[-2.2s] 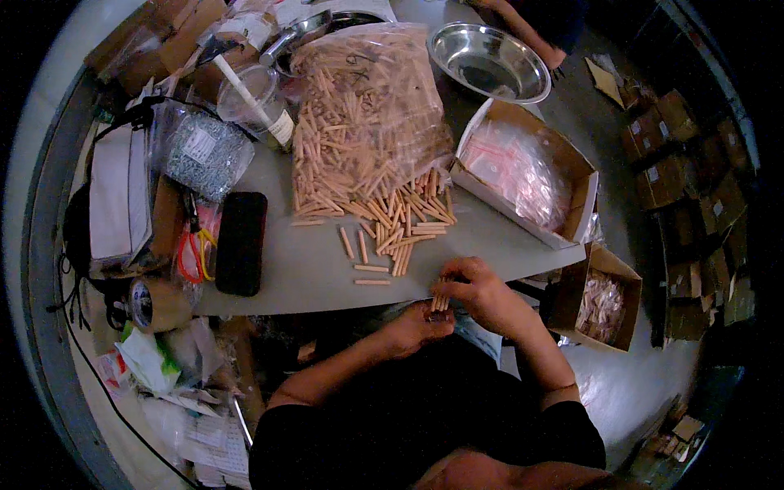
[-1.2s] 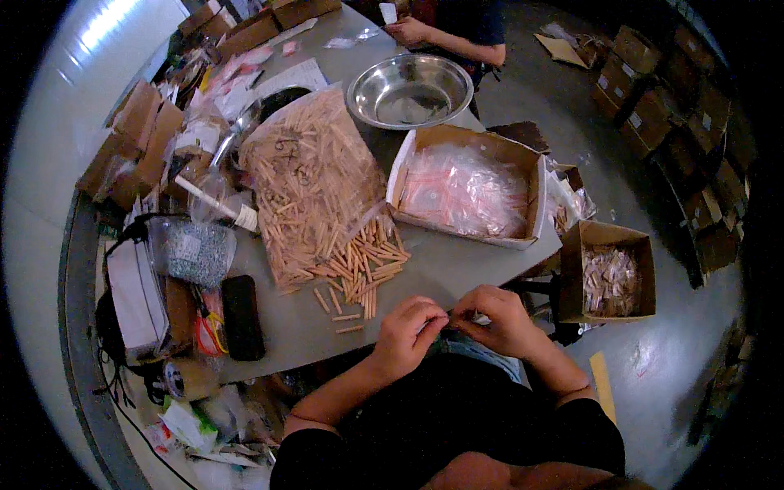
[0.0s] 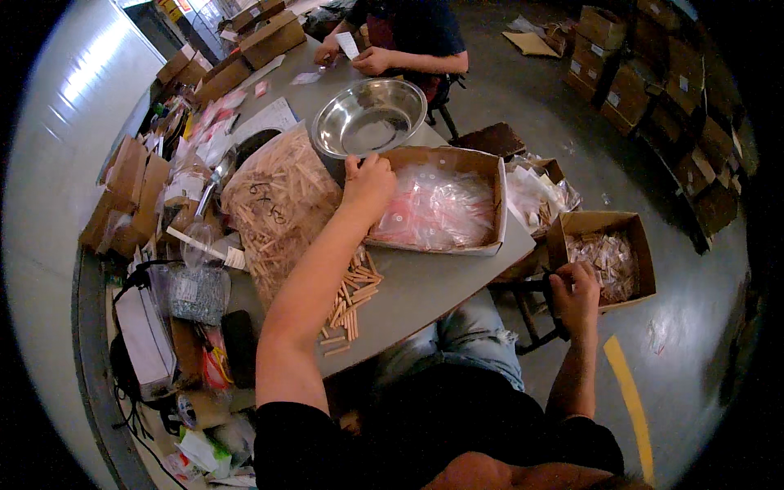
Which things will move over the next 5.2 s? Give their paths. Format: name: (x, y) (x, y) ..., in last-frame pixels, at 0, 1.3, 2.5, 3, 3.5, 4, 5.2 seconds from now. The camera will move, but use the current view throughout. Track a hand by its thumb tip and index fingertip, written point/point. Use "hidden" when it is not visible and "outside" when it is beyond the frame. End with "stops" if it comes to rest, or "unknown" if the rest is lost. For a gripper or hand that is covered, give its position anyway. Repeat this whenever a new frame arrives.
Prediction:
small clear zip bag: hidden (388, 368) (417, 355) (434, 331) (479, 310) hidden hidden
bunch of wooden dowels: (365, 293) (400, 296) hidden hidden hidden hidden hidden
left hand: (383, 186)/(384, 185) (380, 368)/(385, 364) (436, 369)/(451, 345) (430, 340)/(426, 328) (452, 296)/(449, 290) (472, 199)/(468, 194) (387, 396)/(386, 388)
right hand: (556, 280)/(564, 272) (421, 299)/(421, 288) (433, 360)/(415, 353) (442, 346)/(440, 336) (494, 314)/(505, 309) (577, 281)/(584, 284) (380, 324)/(362, 320)

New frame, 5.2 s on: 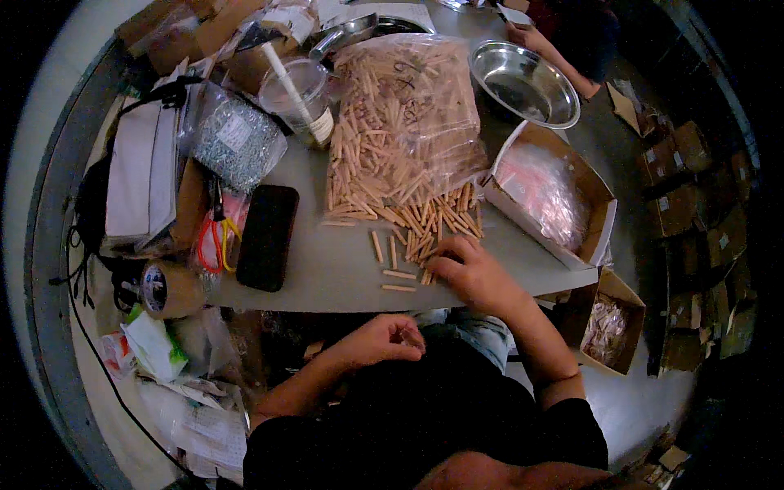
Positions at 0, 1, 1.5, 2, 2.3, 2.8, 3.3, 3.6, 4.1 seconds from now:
small clear zip bag: (405, 337) (429, 334) (432, 335) (416, 335) (432, 341) (453, 346) stops
single wooden dowel: hidden hidden (443, 296) (460, 333) (478, 341) (494, 348) (491, 352) (495, 349) (499, 349)
left hand: (418, 357)/(419, 347) (445, 352)/(441, 343) (449, 350)/(442, 342) (447, 338)/(432, 332) (462, 343)/(446, 337) (480, 352)/(470, 343) (482, 350)/(467, 344) (483, 349)/(464, 340) (482, 351)/(472, 338)
right hand: (449, 279)/(435, 266) (448, 313)/(438, 296) (456, 323)/(448, 305) (469, 344)/(472, 332) (481, 349)/(485, 337) (511, 344)/(491, 360) (506, 343)/(488, 367) (513, 339)/(492, 365) (495, 357)/(501, 348)

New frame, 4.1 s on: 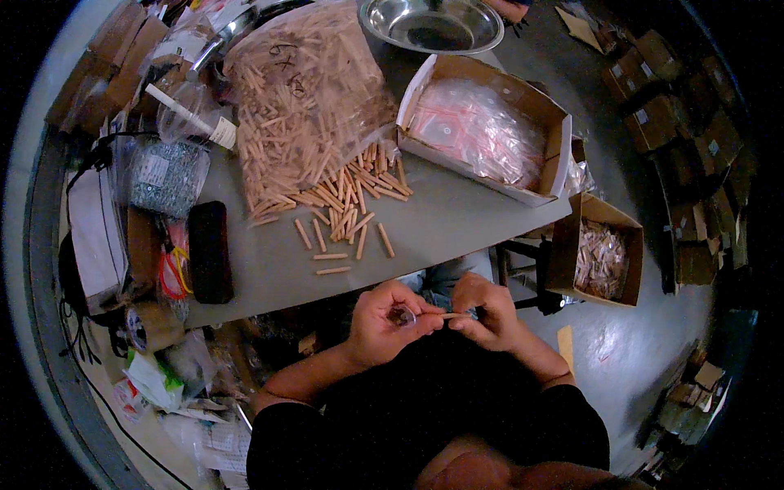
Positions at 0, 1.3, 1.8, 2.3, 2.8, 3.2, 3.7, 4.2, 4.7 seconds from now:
small clear zip bag: (403, 317) (405, 307) (402, 313) (407, 305) (460, 282) (505, 271) hidden hidden hidden
bunch of wooden dowels: hidden (378, 245) (389, 250) (402, 303) hidden hidden hidden hidden hidden
small clear zip bag: hidden hidden hidden hidden hidden hidden hidden (501, 101) (269, 274)
left hand: (434, 321)/(420, 309) (428, 325)/(418, 309) (424, 305)/(418, 305) (432, 320)/(437, 301) (449, 287)/(447, 280) (492, 268)/(489, 261) (513, 142)/(514, 136) (488, 103)/(493, 94) (264, 254)/(266, 252)
right hand: (449, 326)/(456, 315) (391, 242)/(380, 235) (406, 249)/(389, 241) (430, 309)/(407, 302) (465, 293)/(469, 283) (513, 285)/(522, 281) (589, 270)/(595, 272) (495, 265)/(503, 259) (356, 272)/(346, 254)

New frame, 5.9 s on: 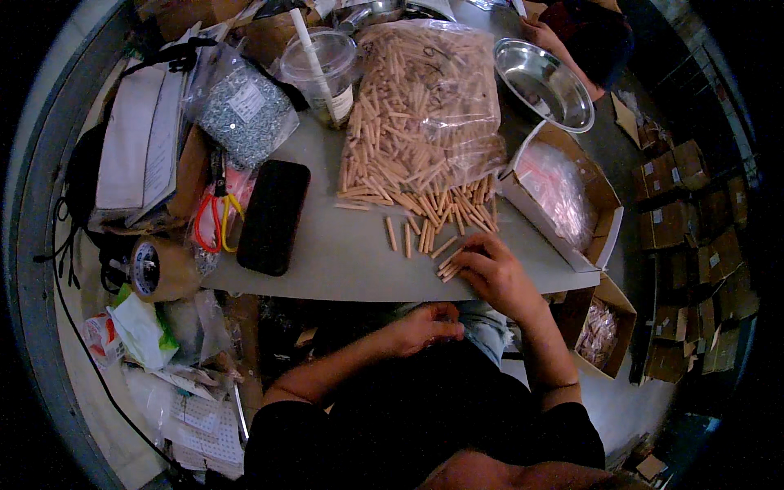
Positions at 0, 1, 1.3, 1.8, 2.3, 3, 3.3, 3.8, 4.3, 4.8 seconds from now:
small clear zip bag: (445, 323) (439, 324) (444, 322) (475, 317) (524, 330) hidden hidden hidden hidden hidden
bunch of wooden dowels: (451, 268) (445, 311) hidden hidden hidden hidden hidden hidden hidden hidden
bunch of wooden dowels: hidden hidden hidden hidden hidden hidden hidden (467, 213) (487, 244) (485, 244)
left hand: (461, 333)/(455, 330) (459, 333)/(456, 324) (457, 334)/(457, 325) (487, 339)/(484, 305) (525, 321)/(525, 317) (523, 163)/(520, 154) (534, 158)/(529, 151) (557, 149)/(560, 144) (548, 147)/(548, 138) (543, 160)/(548, 147)
right hand: (465, 272)/(461, 261) (462, 310)/(447, 303) (461, 322)/(443, 316) (490, 332)/(493, 322) (522, 331)/(533, 323) (584, 326)/(588, 329) (546, 301)/(553, 298) (477, 228)/(479, 213) (498, 264)/(514, 245) (489, 268)/(497, 245)

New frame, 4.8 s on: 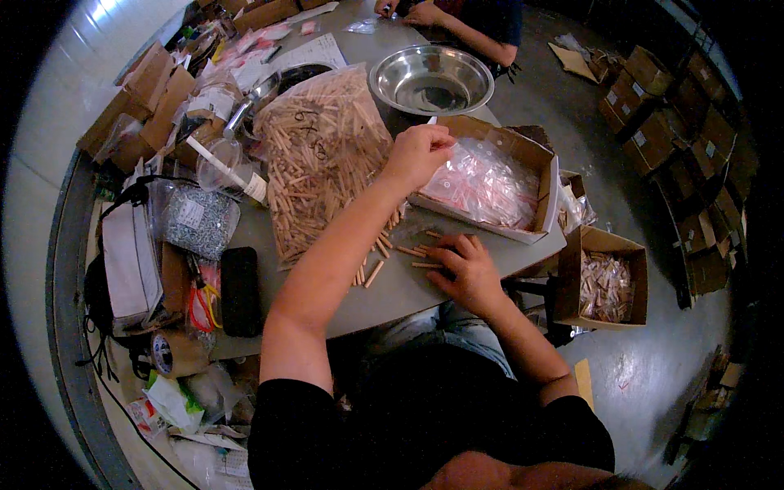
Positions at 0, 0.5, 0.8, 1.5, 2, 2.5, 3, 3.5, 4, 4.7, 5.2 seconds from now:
small clear zip bag: (451, 153) (439, 174) (383, 294) (435, 334) (436, 329) (456, 321) (487, 317) hidden hidden hidden hidden
bunch of wooden dowels: (423, 256) (420, 255) (429, 261) (428, 282) hidden hidden hidden hidden hidden hidden hidden
small clear zip bag: hidden hidden hidden hidden hidden hidden hidden hidden (434, 155) (345, 313) (394, 350)
bunch of wooden dowels: hidden hidden hidden hidden hidden hidden hidden hidden hidden (379, 276) (417, 271)
left hand: (449, 154)/(450, 139) (436, 169)/(430, 174) (390, 298)/(382, 300) (448, 336)/(445, 335) (453, 345)/(458, 328) (455, 331)/(451, 306) (479, 317)/(476, 313) (444, 166)/(435, 164) (438, 163)/(432, 153) (337, 309)/(337, 310) (391, 357)/(390, 357)
right hand: (436, 276)/(433, 252) (429, 278)/(418, 258) (445, 278)/(446, 249) (444, 278)/(422, 270) (450, 335)/(431, 327) (464, 329)/(464, 322) (493, 327)/(498, 320) (597, 289)/(602, 294) (467, 265)/(467, 250) (393, 275)/(387, 269) (430, 287)/(427, 279)

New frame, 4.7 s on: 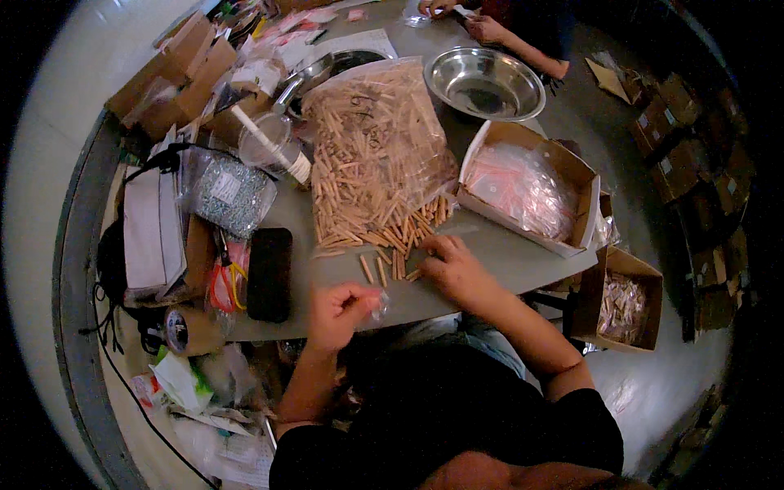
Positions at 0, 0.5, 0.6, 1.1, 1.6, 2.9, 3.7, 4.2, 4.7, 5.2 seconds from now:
small clear zip bag: (380, 306) (424, 348) (431, 351) (456, 327) (461, 331) hidden hidden hidden hidden hidden
bunch of wooden dowels: (416, 272) (455, 271) (457, 272) (461, 303) hidden hidden hidden hidden hidden hidden
small clear zip bag: hidden hidden hidden hidden hidden hidden (463, 145) (339, 267) (392, 314) (444, 349)
left hand: (373, 301)/(372, 302) (421, 354)/(419, 354) (432, 357)/(428, 356) (469, 336)/(468, 333) (475, 350)/(481, 330) (479, 163)/(482, 156) (461, 133)/(459, 128) (325, 248)/(319, 260) (396, 307)/(396, 307) (451, 360)/(450, 353)
right hand: (431, 272)/(425, 265) (466, 288)/(464, 280) (471, 289)/(471, 278) (473, 299)/(457, 291) (478, 340)/(466, 331) (624, 306)/(627, 309) (420, 280)/(418, 243) (360, 276)/(352, 233) (444, 288)/(452, 246) (526, 280)/(504, 259)

